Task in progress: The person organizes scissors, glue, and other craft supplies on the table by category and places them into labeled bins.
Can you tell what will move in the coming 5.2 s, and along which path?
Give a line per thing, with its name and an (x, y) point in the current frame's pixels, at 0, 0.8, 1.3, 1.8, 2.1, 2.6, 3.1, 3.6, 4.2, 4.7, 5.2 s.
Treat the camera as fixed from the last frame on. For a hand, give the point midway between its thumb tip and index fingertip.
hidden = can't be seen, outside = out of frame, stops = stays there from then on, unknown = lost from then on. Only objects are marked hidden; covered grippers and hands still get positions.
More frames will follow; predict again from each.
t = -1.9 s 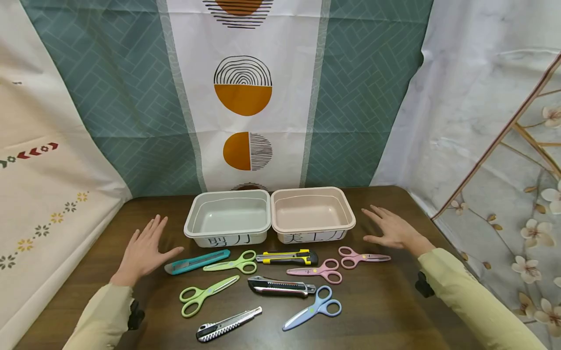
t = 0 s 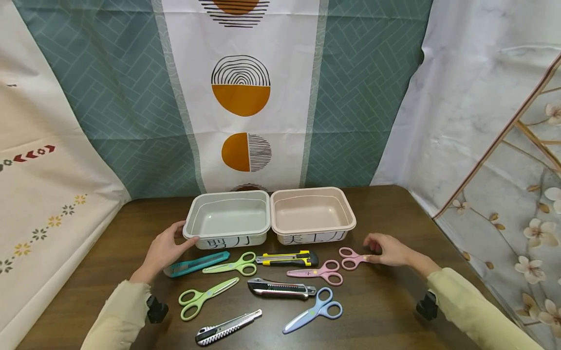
pink scissors: (361, 258) (361, 258) (362, 258) (359, 256) (357, 256) (348, 254) (333, 256) (309, 253) (288, 241) (276, 228) (262, 218)
right hand: (363, 254) (370, 260) (369, 261) (368, 260) (367, 259) (356, 257) (341, 259) (318, 254) (297, 242) (285, 228) (272, 219)

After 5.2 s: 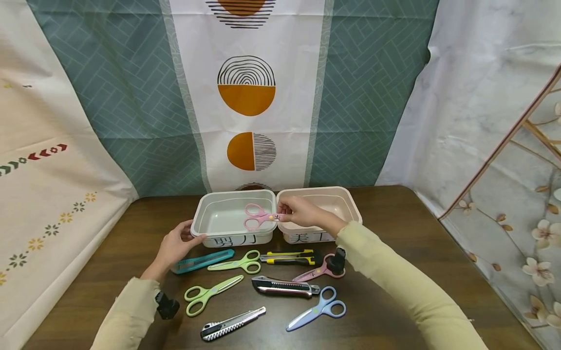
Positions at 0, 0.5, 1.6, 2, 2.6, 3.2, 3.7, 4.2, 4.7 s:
pink scissors: (266, 217) (256, 212) (246, 216) (246, 227) stops
right hand: (276, 218) (266, 215) (252, 216) (250, 218) (247, 219) (244, 214) (254, 214) (273, 217) (295, 223)

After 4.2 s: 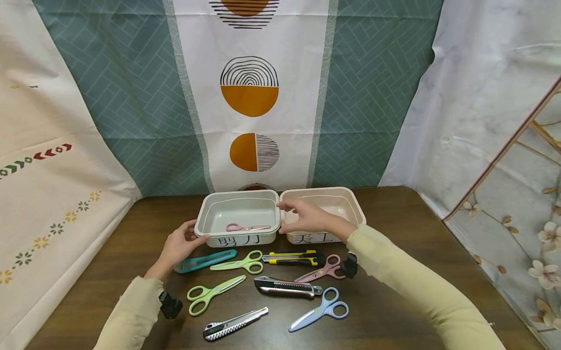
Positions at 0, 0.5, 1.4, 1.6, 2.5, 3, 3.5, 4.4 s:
pink scissors: (322, 272) (322, 272) (322, 272) (322, 272) (322, 272) (321, 276) (322, 274) (315, 263)
right hand: (275, 218) (297, 225) (325, 254) (329, 259) (330, 271) (331, 275) (334, 274) (329, 261)

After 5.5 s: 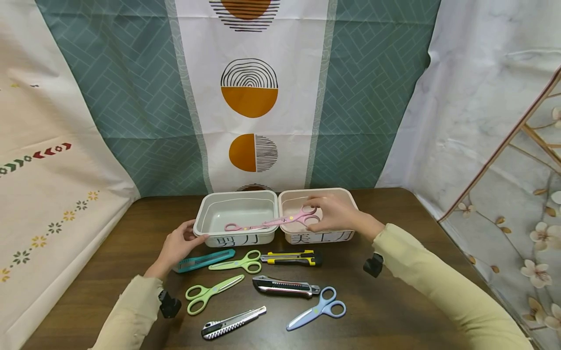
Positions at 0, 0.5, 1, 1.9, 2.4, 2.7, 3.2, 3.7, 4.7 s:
pink scissors: (293, 219) (274, 214) (266, 207) (252, 217) (254, 218) (254, 217) (253, 219) (249, 227) (249, 227)
right hand: (302, 217) (282, 213) (273, 207) (258, 217) (258, 218) (256, 218) (254, 219) (248, 210) (271, 212)

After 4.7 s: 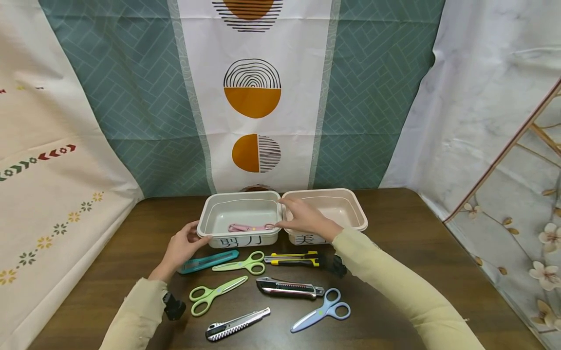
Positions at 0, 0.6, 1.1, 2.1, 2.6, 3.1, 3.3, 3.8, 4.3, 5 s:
blue scissors: (323, 310) (323, 310) (323, 310) (323, 310) (323, 310) (323, 313) (322, 313) (323, 312) (318, 309) (304, 288)
right hand: (274, 213) (289, 229) (307, 250) (325, 295) (327, 309) (330, 313) (331, 314) (331, 315) (326, 312) (313, 289)

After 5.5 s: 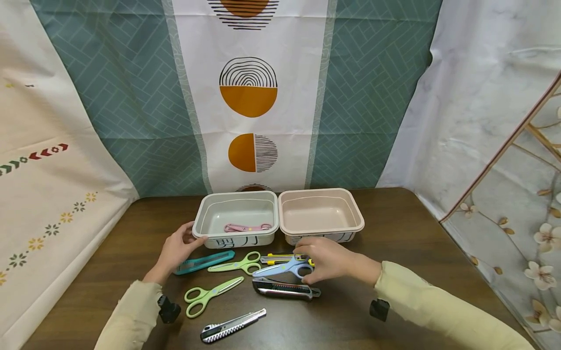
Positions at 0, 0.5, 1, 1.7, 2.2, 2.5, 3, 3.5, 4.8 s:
blue scissors: (287, 266) (267, 247) (260, 235) (255, 228) (255, 221) (256, 219) (258, 223) (255, 222) (252, 233)
right hand: (295, 268) (278, 247) (269, 236) (262, 226) (260, 221) (260, 220) (262, 221) (256, 218) (253, 225)

